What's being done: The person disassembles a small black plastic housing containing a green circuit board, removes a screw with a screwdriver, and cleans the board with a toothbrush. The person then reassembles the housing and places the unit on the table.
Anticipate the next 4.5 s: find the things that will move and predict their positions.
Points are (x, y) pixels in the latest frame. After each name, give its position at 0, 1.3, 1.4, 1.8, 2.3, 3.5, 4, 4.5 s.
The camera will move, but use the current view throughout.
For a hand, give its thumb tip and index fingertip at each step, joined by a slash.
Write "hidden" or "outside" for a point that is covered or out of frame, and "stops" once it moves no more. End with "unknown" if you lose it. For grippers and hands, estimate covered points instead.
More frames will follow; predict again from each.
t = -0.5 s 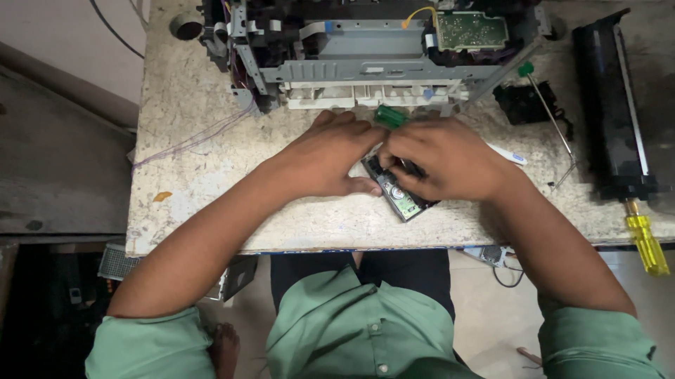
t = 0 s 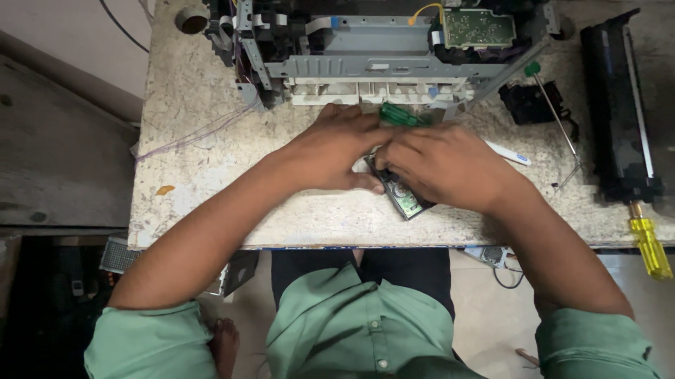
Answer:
small shiny silvery component: hidden (412, 138) (414, 138) (408, 140) (400, 143) (413, 160) (412, 162) (407, 157)
left hand: (375, 197)/(397, 132) (392, 175)/(401, 122) (396, 160)/(397, 117) (400, 151)/(405, 131) (395, 147)/(402, 132) (409, 175)/(417, 151) (406, 173)/(416, 159) (399, 162)/(406, 144)
right hand: (394, 172)/(395, 159) (426, 134)/(438, 122) (423, 136)/(440, 119) (411, 138)/(429, 117) (411, 143)/(419, 97) (421, 162)/(428, 118) (418, 166)/(427, 135) (416, 163)/(412, 150)

